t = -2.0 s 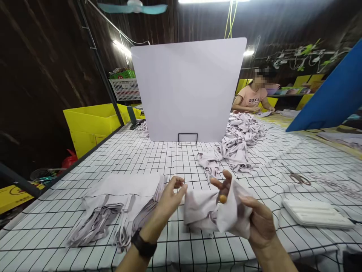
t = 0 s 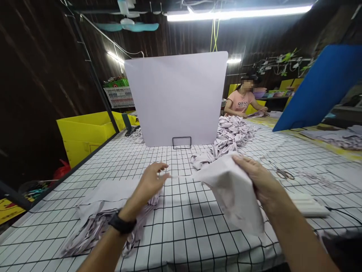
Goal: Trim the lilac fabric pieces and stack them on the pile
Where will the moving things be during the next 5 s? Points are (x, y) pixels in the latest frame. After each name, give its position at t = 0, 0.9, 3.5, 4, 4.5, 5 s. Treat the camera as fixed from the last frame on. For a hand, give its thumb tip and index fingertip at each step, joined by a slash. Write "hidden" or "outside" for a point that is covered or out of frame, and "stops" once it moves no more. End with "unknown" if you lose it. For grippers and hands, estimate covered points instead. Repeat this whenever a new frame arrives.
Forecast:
lilac fabric piece with straps: (233, 190) (211, 193) hidden hidden (225, 181) (212, 173)
left hand: (177, 174)/(172, 176) (206, 176)/(212, 180) unknown
right hand: (229, 156)/(230, 160) (224, 178)/(217, 182) unknown

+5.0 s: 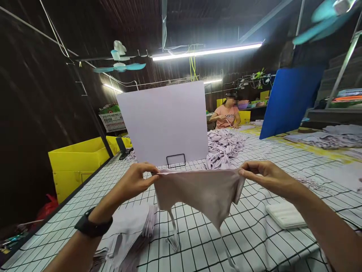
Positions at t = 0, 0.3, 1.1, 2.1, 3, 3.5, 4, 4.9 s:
lilac fabric piece with straps: (199, 192) (201, 198) (207, 225) (199, 204) (193, 191) (191, 193) (190, 199) (259, 257)
left hand: (162, 175)/(162, 177) (163, 180)/(160, 186) (215, 188)/(201, 191) (171, 187)/(163, 190) (157, 185)/(153, 191) (149, 179)/(143, 185) (147, 181)/(141, 185) (123, 197)/(120, 177)
right hand: (236, 172)/(238, 178) (243, 173)/(246, 184) (215, 188)/(220, 196) (232, 208)/(224, 201) (233, 167)/(238, 167) (233, 173)/(237, 169) (239, 172)/(244, 170) unknown

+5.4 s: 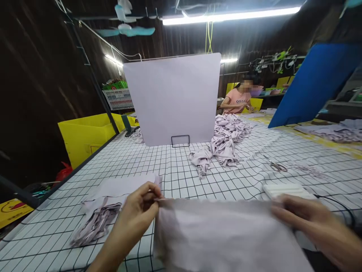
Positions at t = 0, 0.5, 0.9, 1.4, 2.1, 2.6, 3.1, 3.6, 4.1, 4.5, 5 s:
lilac fabric piece with straps: (226, 236) (204, 203) (196, 204) (197, 206) (197, 203) (199, 202) (203, 203) (202, 203) (200, 199) stops
left hand: (163, 205)/(162, 200) (172, 190)/(178, 185) (234, 207)/(238, 199) (244, 218)/(239, 199) (242, 216)/(237, 198) (233, 211)/(241, 205) (240, 250)/(243, 257) (230, 241)/(232, 245) (215, 211)/(220, 211) stops
right hand: (266, 208)/(271, 214) (225, 180)/(226, 179) (254, 231)/(252, 244) (248, 254)/outside outside outside (241, 253)/outside (229, 239)/(231, 258) (226, 208)/(228, 225) (221, 203)/(225, 219) (219, 198)/(225, 215)

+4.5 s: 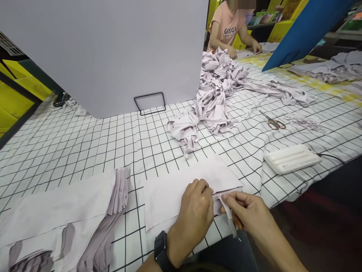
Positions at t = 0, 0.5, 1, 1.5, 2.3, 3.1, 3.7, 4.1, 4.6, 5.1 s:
lilac fabric piece with straps: (187, 190) (187, 191) (189, 191) (188, 190) (194, 198) (195, 212) (194, 224) (194, 219) (194, 206) (193, 197)
left hand: (207, 196)/(214, 202) (208, 198)/(215, 206) (208, 198)/(214, 206) (210, 199)/(217, 208) (181, 219)/(189, 213) (182, 237)/(179, 236) (177, 254)/(183, 252) outside outside (178, 230)/(183, 224)
right hand: (218, 194)/(223, 210) (215, 188)/(224, 206) (214, 188)/(224, 207) (213, 191)/(224, 209) (229, 255)/(228, 259) outside outside outside outside (186, 236)/(193, 253)

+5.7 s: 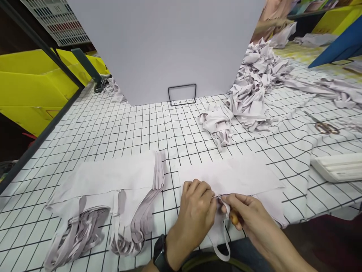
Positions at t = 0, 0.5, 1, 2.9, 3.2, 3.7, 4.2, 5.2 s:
lilac fabric piece with straps: (231, 184) (228, 183) (228, 182) (61, 253) (111, 191) (92, 193) stops
lilac fabric piece with straps: (217, 122) (217, 122) (217, 122) (217, 122) (217, 122) (217, 117) (228, 128) (216, 196)
left hand: (212, 196)/(216, 203) (211, 197)/(215, 206) (211, 198)/(215, 207) outside (70, 172)/(71, 171) (72, 168)/(79, 162) (230, 150)/(228, 135) unknown
right hand: (219, 194)/(224, 210) (216, 190)/(223, 207) (213, 193)/(224, 210) (142, 178)/(149, 177) (144, 156)/(152, 161) (205, 127)/(204, 126) (248, 118)/(241, 128) (226, 198)/(218, 182)

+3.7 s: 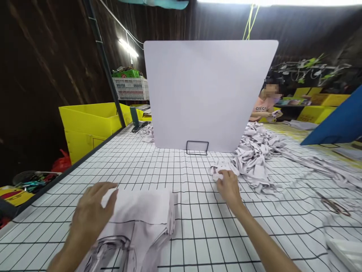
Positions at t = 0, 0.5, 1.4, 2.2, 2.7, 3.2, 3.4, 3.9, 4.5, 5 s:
lilac fabric piece with straps: (225, 172) (234, 185) (224, 244) (225, 255) outside (232, 251) (237, 253) (259, 247) (245, 180) (236, 250)
left hand: (113, 191)/(116, 187) (237, 204)/(234, 191) (274, 221)/(243, 207) (225, 215)/(214, 208) outside unknown
right hand: (215, 179)/(214, 178) (248, 180)/(245, 187) (234, 241)/(228, 229) outside (320, 255)/(317, 265) (280, 261)/(261, 250) (303, 250)/(270, 269) (315, 218)/(294, 219) (292, 174)/(274, 174) (263, 242)/(276, 255)

